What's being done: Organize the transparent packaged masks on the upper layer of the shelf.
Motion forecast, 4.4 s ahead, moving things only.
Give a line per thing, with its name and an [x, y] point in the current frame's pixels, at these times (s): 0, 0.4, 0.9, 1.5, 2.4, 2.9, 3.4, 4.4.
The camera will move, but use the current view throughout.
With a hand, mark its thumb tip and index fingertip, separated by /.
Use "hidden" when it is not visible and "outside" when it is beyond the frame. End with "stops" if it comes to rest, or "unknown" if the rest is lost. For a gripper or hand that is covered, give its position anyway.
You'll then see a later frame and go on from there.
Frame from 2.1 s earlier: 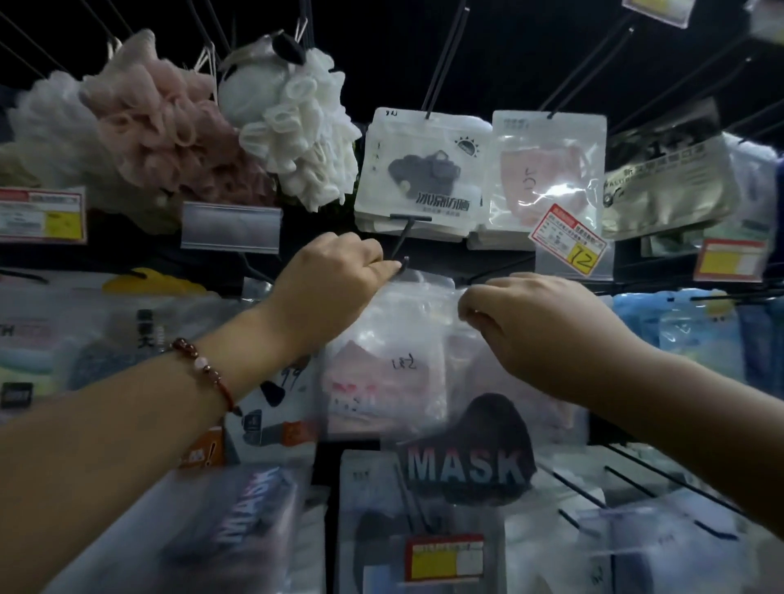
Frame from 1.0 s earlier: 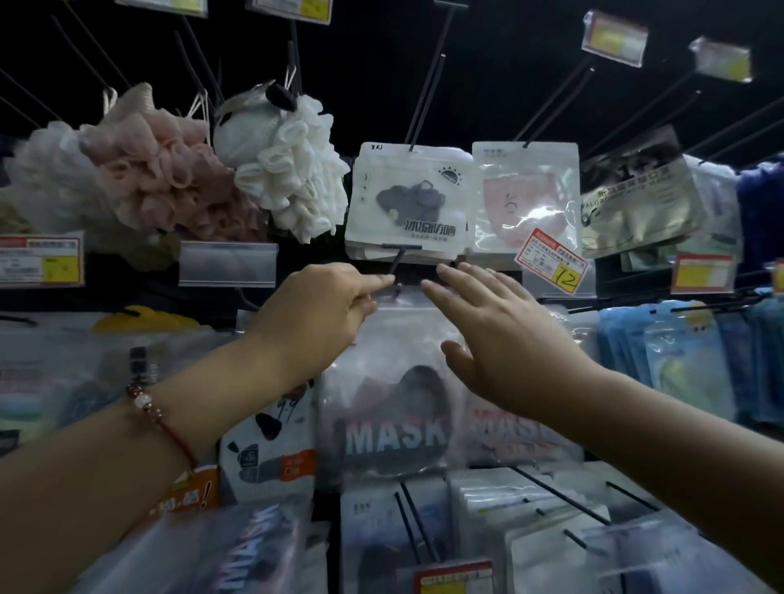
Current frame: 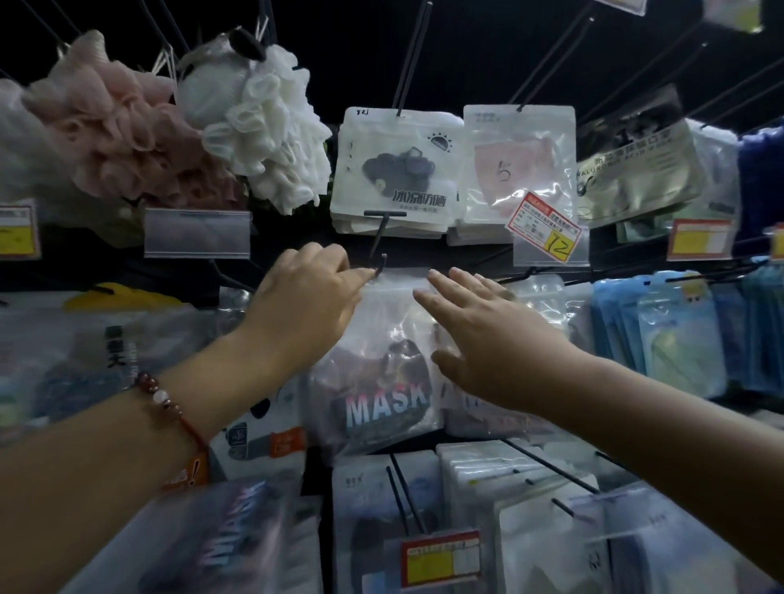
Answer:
pink mask in clear bag: [496, 410] [496, 410] [509, 360] [551, 357] [570, 351] [628, 357] [546, 468] [468, 428]
left hand: [353, 295]/[364, 271] [448, 397]/[440, 360] [485, 436]/[480, 379] [527, 436]/[520, 380] [541, 415]/[530, 364] [665, 460]/[594, 371] [480, 407]/[463, 383] [394, 374]/[370, 363]
right hand: [424, 345]/[410, 273] [516, 399]/[501, 319] [541, 366]/[559, 354] [578, 347]/[590, 348] [593, 318]/[596, 318] [635, 326]/[611, 317] [570, 406]/[546, 365] [465, 342]/[450, 334]

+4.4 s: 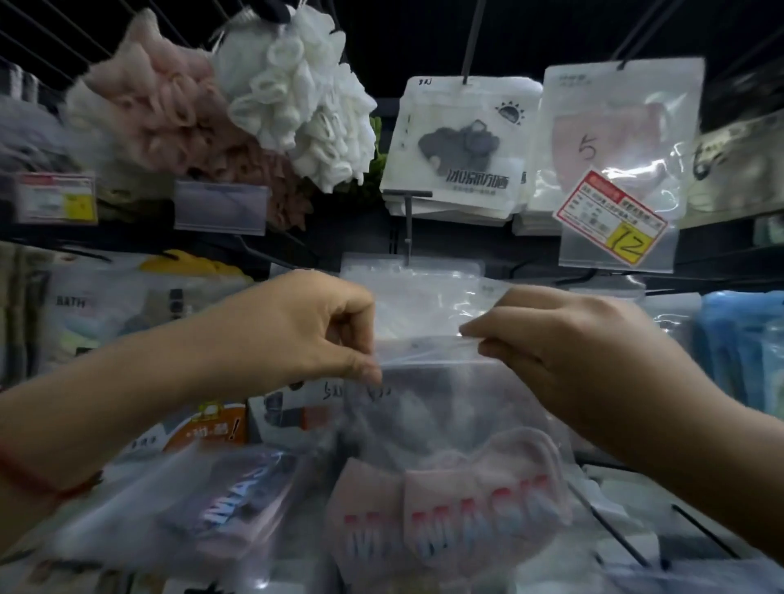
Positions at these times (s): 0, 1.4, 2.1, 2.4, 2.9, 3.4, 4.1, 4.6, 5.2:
pink mask in clear bag: [463, 453] [458, 415] [412, 363] [399, 354] [407, 364] [388, 352] [388, 352] hidden hidden
pink mask in clear bag: [569, 422] [569, 422] [569, 422] [569, 422] [569, 422] [569, 422] [580, 388] [564, 386] [434, 370]
left hand: [390, 376]/[365, 359] [382, 275]/[405, 243] [359, 273]/[393, 248] [358, 242]/[391, 225] [358, 284]/[390, 245] [499, 421]/[487, 349] [541, 406]/[508, 345] [552, 303]/[524, 239] [416, 320]/[410, 205]
right hand: [486, 351]/[468, 340] [440, 305]/[426, 297] [436, 274]/[421, 250] [481, 274]/[426, 227] [459, 331]/[432, 270] [557, 418]/[562, 342] [665, 398]/[672, 411] [704, 411]/[698, 327] [499, 294]/[466, 239]

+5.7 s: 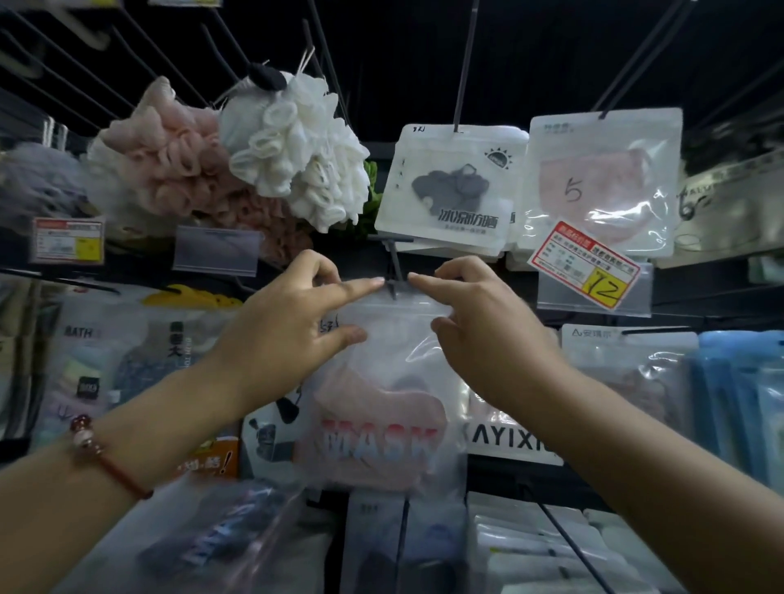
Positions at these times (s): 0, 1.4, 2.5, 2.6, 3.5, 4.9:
dark gray mask in clear bag: [202, 533] [202, 533] [183, 524] [183, 525] [209, 443] [342, 499]
left hand: [365, 330]/[378, 272] outside/[197, 548] [141, 577]/[147, 577] [135, 570]/[140, 573] [50, 490]/[82, 450] [277, 400]/[261, 404]
right hand: [436, 315]/[407, 263] outside [149, 581]/[173, 551] [159, 556]/[190, 541] [191, 559]/[259, 484] [380, 411]/[323, 368]

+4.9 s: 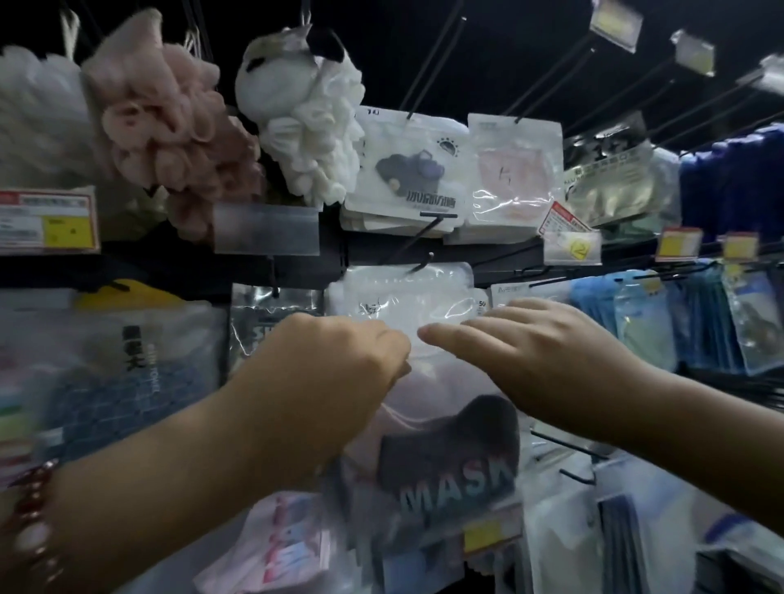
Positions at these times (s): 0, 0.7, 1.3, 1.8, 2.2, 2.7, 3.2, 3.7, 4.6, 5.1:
dark gray mask in clear bag: [435, 441] [530, 381] [508, 368] [475, 358] [443, 344] [433, 363] [423, 344] stops
pink mask in clear bag: [263, 545] [263, 545] [263, 545] [263, 545] [263, 545] [263, 545] [263, 545] [263, 545] [262, 566] [289, 478]
left hand: [403, 362]/[376, 373] [433, 280]/[448, 256] [435, 260]/[430, 249] [392, 286]/[413, 259] [413, 262]/[425, 243] [388, 280]/[401, 261] [343, 496]/[315, 437] outside/[264, 572] outside outside/[168, 563]
right hand: [481, 354]/[427, 329] [559, 324]/[517, 303] [506, 315]/[465, 306] [473, 306]/[448, 285] [466, 275]/[441, 242] [456, 325]/[436, 275] [395, 485]/[382, 412] outside/[301, 514] [334, 550]/[336, 520] [360, 551]/[377, 472]

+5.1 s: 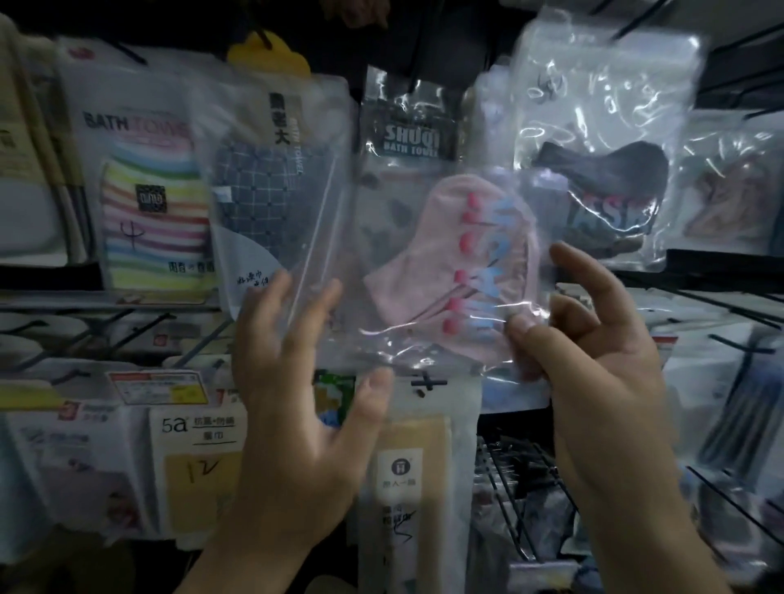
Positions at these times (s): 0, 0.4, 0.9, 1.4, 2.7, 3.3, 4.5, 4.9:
pink mask in clear bag: [423, 269] [457, 260] [625, 306] [681, 281] [687, 204] [677, 211] [621, 162] [623, 168]
left hand: [382, 367]/[344, 283] [394, 252]/[302, 174] [580, 227]/[594, 133] [733, 133]/[707, 163] outside [607, 38]/[621, 6] [623, 10]/outside [557, 74]/[620, 7]
right hand: [512, 323]/[548, 253] [519, 373]/[574, 299] [722, 177]/[739, 55] [762, 146]/[743, 147] [714, 118]/[692, 65] [706, 94]/[673, 42] [682, 112]/[679, 42] [652, 133]/[648, 44]

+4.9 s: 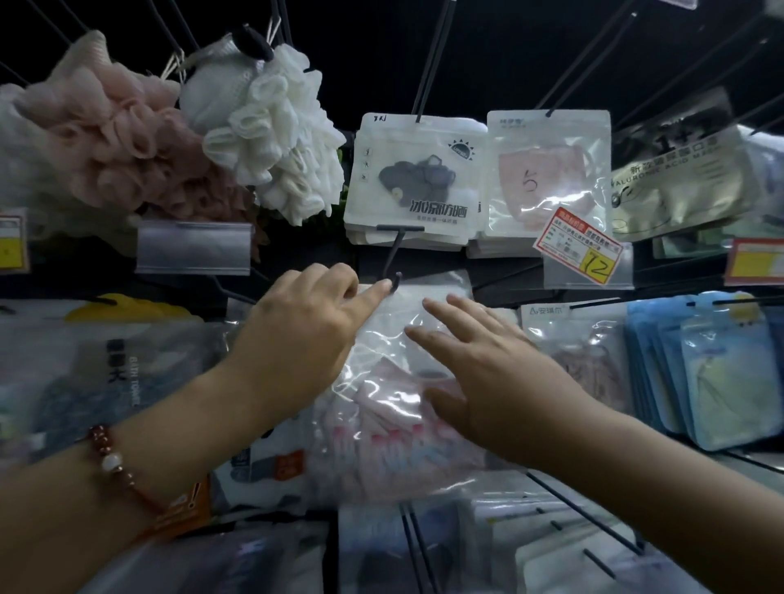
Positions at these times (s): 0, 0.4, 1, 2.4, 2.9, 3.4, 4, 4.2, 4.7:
pink mask in clear bag: [410, 398] [379, 392] stops
dark gray mask in clear bag: [220, 561] [220, 561] [220, 561] outside [277, 514] outside [413, 517] [444, 514] [503, 461]
left hand: [343, 321]/[378, 275] [257, 555]/[280, 478] outside outside outside/[21, 582] [247, 583]/[254, 572] [350, 437]/[352, 459] [374, 452]/[349, 452] [381, 326]/[403, 303]
right hand: [413, 375]/[396, 305] [357, 551]/[359, 467] outside/[230, 593] outside/[277, 557] outside/[318, 534] outside/[457, 536] [416, 446]/[402, 405] [454, 418]/[409, 381] [525, 386]/[489, 354]

